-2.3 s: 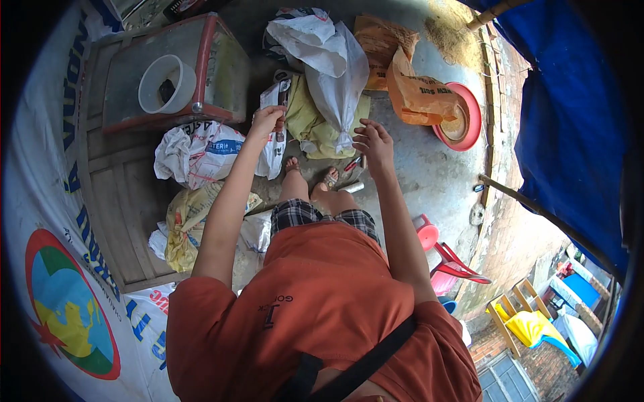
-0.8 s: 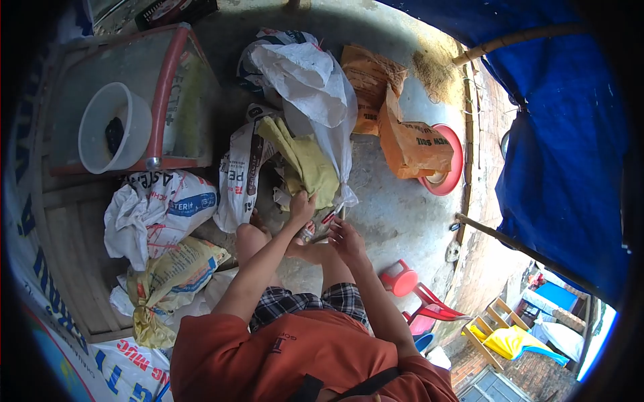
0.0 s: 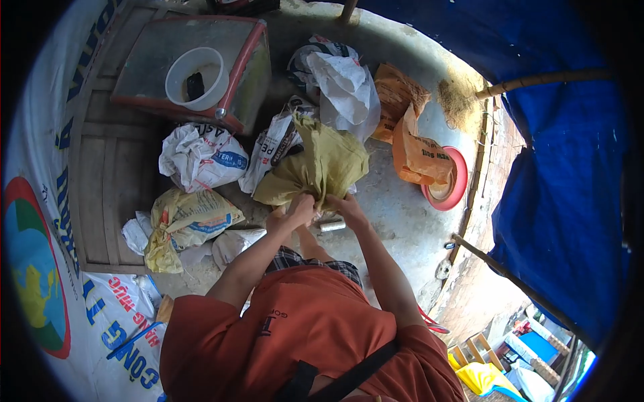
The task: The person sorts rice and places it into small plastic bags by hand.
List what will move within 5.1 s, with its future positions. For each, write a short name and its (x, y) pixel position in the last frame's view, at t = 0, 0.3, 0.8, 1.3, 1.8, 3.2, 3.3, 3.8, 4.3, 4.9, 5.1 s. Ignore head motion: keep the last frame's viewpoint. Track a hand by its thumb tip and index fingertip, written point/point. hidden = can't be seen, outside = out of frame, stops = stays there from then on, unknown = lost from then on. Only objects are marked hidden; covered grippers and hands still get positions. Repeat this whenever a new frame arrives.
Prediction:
plain yellow-green woven sack: (317, 164) (318, 163) (309, 181) (324, 160) (308, 192) (325, 169) (315, 157) (250, 177) (253, 182) (267, 169) (292, 170)
left hand: (316, 211)/(310, 207) (313, 217)/(305, 182) (316, 206)/(304, 192) (339, 204)/(333, 190) (315, 224)/(308, 217) (298, 262)/(284, 237) (297, 246)/(278, 216) (260, 218)/(280, 221) (258, 222)/(278, 227) (288, 222)/(291, 219) (315, 244)/(298, 220)
right hand: (333, 192)/(336, 184) (332, 199)/(330, 197) (329, 214)/(330, 206) (358, 209)/(357, 200) (325, 240)/(346, 212) (291, 232)/(290, 214) (273, 252)/(275, 227) (293, 243)/(296, 232) (294, 240)/(306, 234) (304, 234)/(320, 218) (299, 252)/(304, 225)

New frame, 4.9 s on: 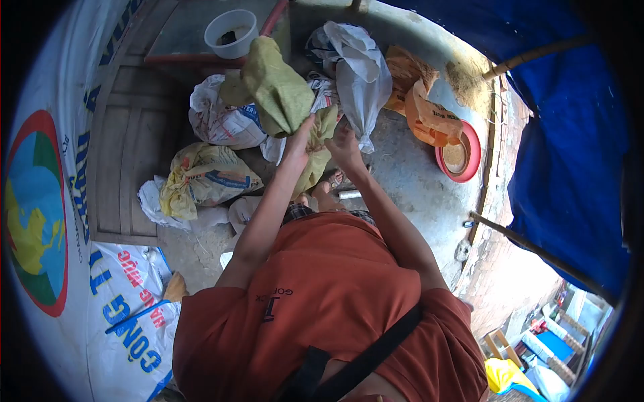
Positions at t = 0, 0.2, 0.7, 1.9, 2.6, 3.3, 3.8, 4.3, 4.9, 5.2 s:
plain yellow-green woven sack: (290, 111) (316, 107) (312, 132) (249, 183) (253, 186) stops
left hand: (312, 116)/(314, 120) (337, 147)/(320, 131) (316, 176)/(303, 152) (231, 224)/(229, 227) (313, 188)/(312, 183) (316, 153)/(316, 150) (323, 117)/(324, 117) (343, 101)/(342, 99) (362, 81)/(362, 81) (352, 80)/(352, 81)
right hand: (326, 140)/(340, 132) (323, 120)/(327, 113) (307, 148)/(311, 140) (271, 217)/(274, 205) (348, 187)/(341, 181) (367, 150)/(361, 145) (366, 106)/(358, 106) (383, 80)/(374, 81) (399, 72)/(393, 72) (393, 71)/(387, 71)

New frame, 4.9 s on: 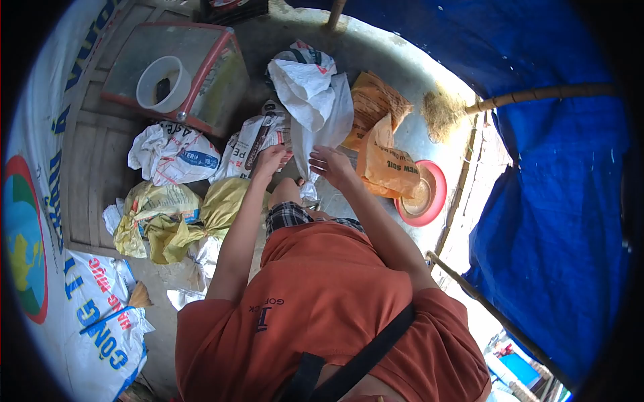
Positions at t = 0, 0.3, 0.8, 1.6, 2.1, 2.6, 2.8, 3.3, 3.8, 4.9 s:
white sack with brown print: (257, 141) (257, 141) (257, 141) (257, 141) (260, 142) (263, 149) (256, 149) (261, 156) (280, 160) (268, 152)
left hand: (284, 151)/(286, 149) (274, 150)/(276, 148) (245, 139)/(246, 138) (226, 139)/(228, 141) (240, 148)/(233, 142) (245, 155)/(241, 154) (248, 135)/(243, 133) (240, 147)/(235, 149) (247, 121)/(251, 122) (232, 153)/(234, 152)
right hand: (321, 150)/(316, 147) (313, 150)/(308, 146) (281, 126)/(281, 122) (280, 123)/(278, 118) (284, 130)/(284, 126) (285, 143)/(283, 141) (283, 147)/(280, 145) (257, 170)/(259, 167) (290, 150)/(289, 143) (267, 158)/(291, 138)

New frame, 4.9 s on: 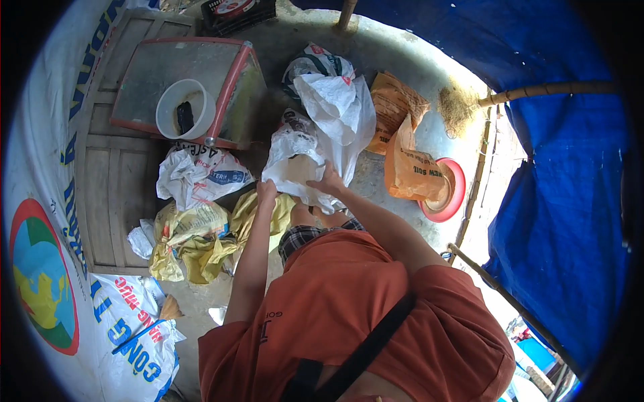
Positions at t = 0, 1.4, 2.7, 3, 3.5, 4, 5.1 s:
white sack with brown print: (299, 166) (297, 179) (297, 191) (277, 184) (283, 187) (287, 191) (313, 169)
left hand: (271, 179)/(272, 175) (258, 186)/(251, 178) (276, 187)/(291, 188) (272, 178)/(279, 171) (287, 186)/(289, 179) (287, 193)/(287, 192) (317, 206)/(300, 171)
right hand: (309, 183)/(329, 159) (325, 176)/(336, 164) (284, 202)/(287, 202) (309, 178)/(305, 175) (310, 212)/(315, 171) (294, 217)/(292, 178) (311, 179)/(325, 164)

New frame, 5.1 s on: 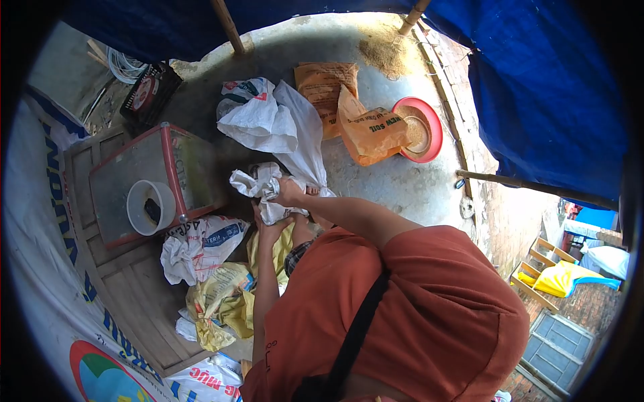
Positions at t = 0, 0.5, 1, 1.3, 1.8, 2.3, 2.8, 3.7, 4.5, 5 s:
white sack with brown print: (268, 191) (258, 190) (258, 193) (259, 192) (271, 190) (277, 188) (294, 194) (293, 194) (388, 158) (436, 156)
left hand: (289, 219)/(258, 199) (266, 208)/(254, 200) (264, 215)/(255, 209) (270, 213)/(261, 207) (288, 209)/(277, 202) (293, 194)/(287, 191) (315, 214)/(303, 204) (318, 195)/(300, 187) (434, 156)/(420, 136) (477, 162)/(463, 151)
right hand: (270, 200)/(276, 180) (265, 205)/(262, 187) (260, 210)/(261, 195) (266, 211)/(267, 192) (285, 207)/(285, 191) (292, 189)/(290, 177) (315, 209)/(307, 198) (314, 227)/(310, 180) (403, 180)/(402, 164) (446, 172)/(444, 160)

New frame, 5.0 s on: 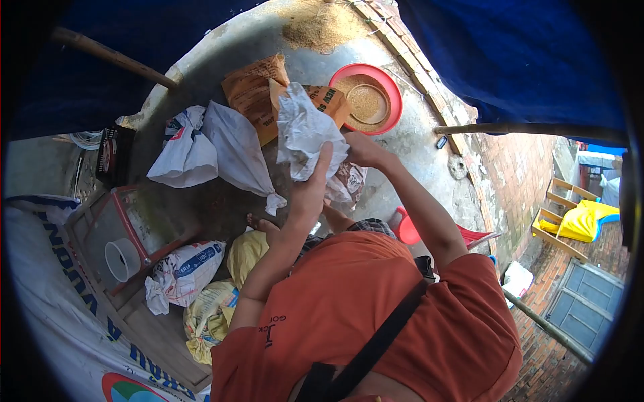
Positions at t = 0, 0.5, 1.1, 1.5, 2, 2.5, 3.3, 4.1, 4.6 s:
white sack with brown print: (317, 146) (345, 143) (352, 137) (330, 143) (330, 143) (330, 143) hidden hidden hidden
white sack with green and red print: (184, 149) (184, 149) (184, 149) (184, 149) (184, 149) (184, 149) (179, 152) (173, 186) (182, 189)
left hand: (330, 149)/(316, 136) (372, 153)/(364, 142) (316, 161)/(318, 159) (264, 174)/(266, 169) (174, 210)/(177, 205) (164, 203)/(166, 199) (173, 159)/(180, 164) (158, 177)/(159, 179) (170, 190)/(179, 191)
right hand: (340, 161)/(333, 146) (379, 152)/(380, 135) (328, 144)/(322, 135) (289, 171)/(289, 168) (198, 205)/(199, 198) (181, 194)/(183, 190) (190, 124)/(193, 124) (152, 179)/(170, 183) (173, 182)/(186, 185)

